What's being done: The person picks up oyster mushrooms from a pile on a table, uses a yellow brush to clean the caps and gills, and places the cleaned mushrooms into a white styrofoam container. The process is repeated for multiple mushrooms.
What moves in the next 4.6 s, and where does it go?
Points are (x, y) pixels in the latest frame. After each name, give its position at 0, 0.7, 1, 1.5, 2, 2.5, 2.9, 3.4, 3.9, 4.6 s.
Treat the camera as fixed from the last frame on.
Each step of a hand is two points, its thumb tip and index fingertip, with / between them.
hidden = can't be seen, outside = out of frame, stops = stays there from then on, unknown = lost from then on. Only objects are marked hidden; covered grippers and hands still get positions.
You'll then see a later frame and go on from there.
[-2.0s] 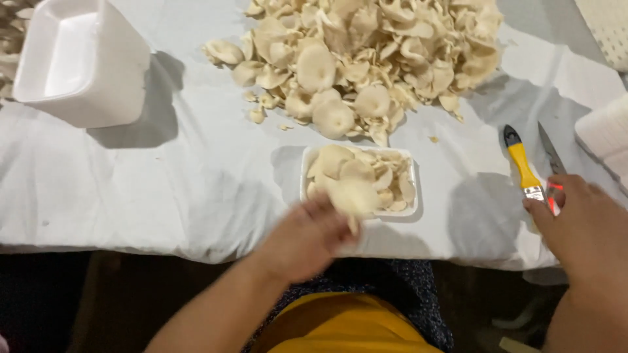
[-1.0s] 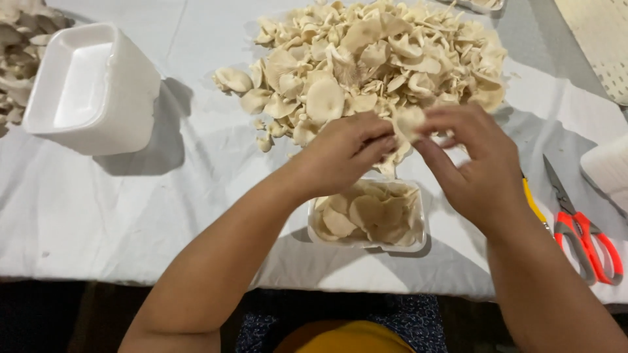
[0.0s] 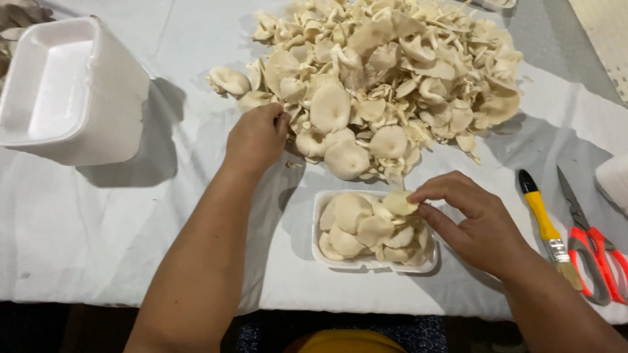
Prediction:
yellow-handled brush: (548, 229) (548, 229) (548, 229) (548, 229) (548, 229) (592, 264) outside outside (518, 304) (275, 93)
left hand: (283, 115)/(278, 129) (281, 115)/(278, 129) (283, 116)/(278, 129) (283, 115)/(279, 130) (281, 114)/(276, 130) (432, 246)/(418, 231) outside outside (401, 241)/(400, 247) (278, 113)/(270, 117)
right hand: (421, 209)/(413, 201) (423, 224)/(406, 204) (420, 223)/(409, 208) (419, 231)/(406, 215) (540, 214)/(555, 201) (575, 281)/(584, 268) unknown

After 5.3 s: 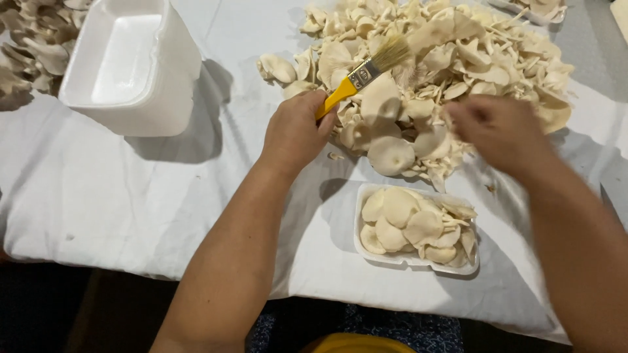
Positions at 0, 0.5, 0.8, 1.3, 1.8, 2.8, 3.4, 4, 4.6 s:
yellow-handled brush: (348, 86) (346, 87) (346, 82) (343, 77) (370, 99) (386, 120) (405, 145) (402, 144) (399, 135)
pale oyster mushroom with stem: (436, 176) (436, 176) (436, 176) (436, 176) (473, 112) (454, 134) (433, 138) (435, 137) (450, 122)
left hand: (333, 108)/(318, 121) (333, 113)/(324, 121) (332, 104)/(317, 124) (328, 104)/(314, 119) (349, 121)/(335, 129) (351, 136)/(347, 133) (364, 158)/(361, 154) (360, 157)/(359, 153) (358, 151)/(360, 143)

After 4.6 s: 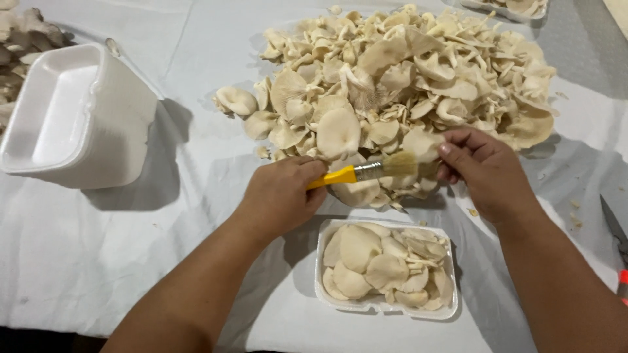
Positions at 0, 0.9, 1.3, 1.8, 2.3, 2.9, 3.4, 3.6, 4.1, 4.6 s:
yellow-handled brush: (353, 174) (347, 163) (346, 163) (348, 163) (345, 162) (327, 138) (342, 155) (342, 158) (343, 159) (346, 163)
pale oyster mushroom with stem: (421, 145) (450, 140) (455, 279) (404, 276) (408, 278) (412, 275) stops
round oyster mushroom: (400, 172) (400, 172) (400, 172) (400, 172) (400, 172) (400, 172) (413, 167) (416, 172) (415, 176) (413, 161)
left hand: (320, 186)/(322, 177) (320, 181)/(323, 167) (315, 179)/(321, 168) (317, 179)/(322, 168) (317, 177)/(321, 166) (319, 166)/(307, 172) (328, 176)/(322, 172) (328, 178)/(323, 174) (329, 180)/(322, 178) (329, 183)/(324, 180)
right hand: (443, 149)/(439, 145) (461, 147)/(463, 139) (481, 267)/(470, 257) (423, 287)/(426, 278) (422, 278)/(435, 252) (416, 193)/(425, 181) (434, 167)/(436, 159) (445, 160)/(444, 148) (438, 166)/(433, 160) (441, 155)/(428, 148)

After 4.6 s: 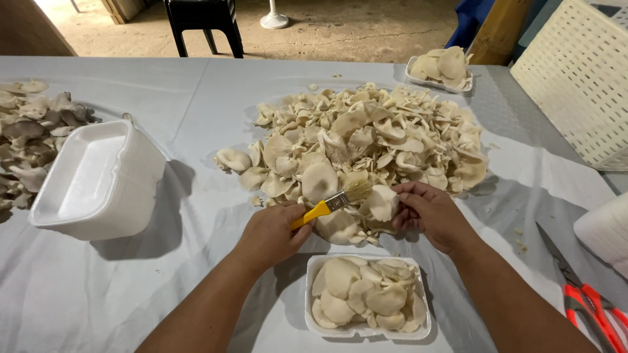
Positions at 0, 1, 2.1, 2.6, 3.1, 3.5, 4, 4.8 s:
yellow-handled brush: (325, 207) (327, 209) (324, 206) (334, 216) (329, 209) (326, 206) (331, 218) (332, 217)
round oyster mushroom: (381, 203) (366, 200) (381, 198) (379, 200) (392, 189) (389, 197) (386, 200) (371, 210)
left hand: (312, 225)/(308, 223) (313, 228)/(306, 227) (315, 222)/(309, 220) (320, 232)/(312, 231) (320, 225)/(310, 227) (321, 221)/(311, 227) (322, 235)/(310, 234) (327, 229)/(312, 233)
right hand: (403, 197)/(393, 192) (390, 210)/(381, 196) (400, 194)/(399, 184) (388, 214)/(389, 198) (409, 195)/(411, 187) (406, 200)/(409, 188) (401, 202)/(402, 190) (383, 215)/(386, 202)

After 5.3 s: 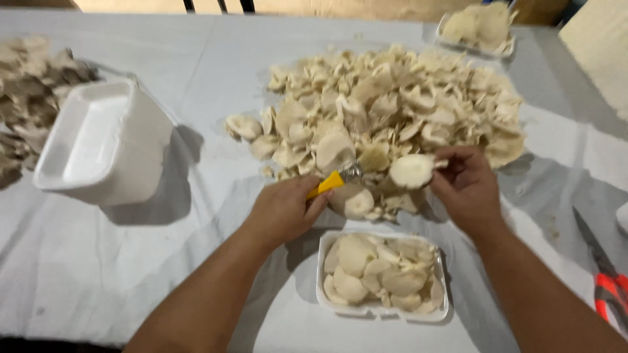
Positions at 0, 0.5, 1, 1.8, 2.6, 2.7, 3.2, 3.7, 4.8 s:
round oyster mushroom: (412, 171) (396, 241) (382, 260) (377, 268) stops
large oval oyster mushroom: (352, 201) (352, 201) (352, 201) (352, 201) (352, 201) (355, 200) (381, 170) (383, 170) (401, 161)
right hand: (429, 175)/(439, 158) (418, 241)/(416, 232) (400, 263)/(406, 256) (415, 178)/(417, 174) (379, 215)/(382, 205) (384, 210)/(388, 203) (407, 182)/(414, 177) (404, 183)/(408, 174) (428, 175)/(430, 163)

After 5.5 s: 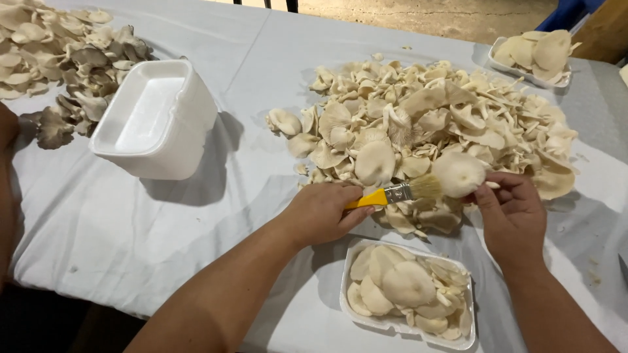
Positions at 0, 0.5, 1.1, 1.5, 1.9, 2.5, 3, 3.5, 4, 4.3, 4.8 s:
large oval oyster mushroom: (458, 174) (439, 186) (455, 180) (470, 176) (457, 184) (441, 195) (432, 198) (428, 202) (452, 186) (449, 193) (454, 188)
right hand: (480, 188)/(487, 180) (461, 199)/(467, 189) (476, 192)/(485, 184) (499, 181)/(504, 178) (482, 190)/(489, 184) (465, 195)/(472, 189) (457, 201)/(463, 193) (450, 208)/(453, 196) (473, 193)/(479, 185) (468, 198)/(473, 191) (478, 197)/(484, 184)

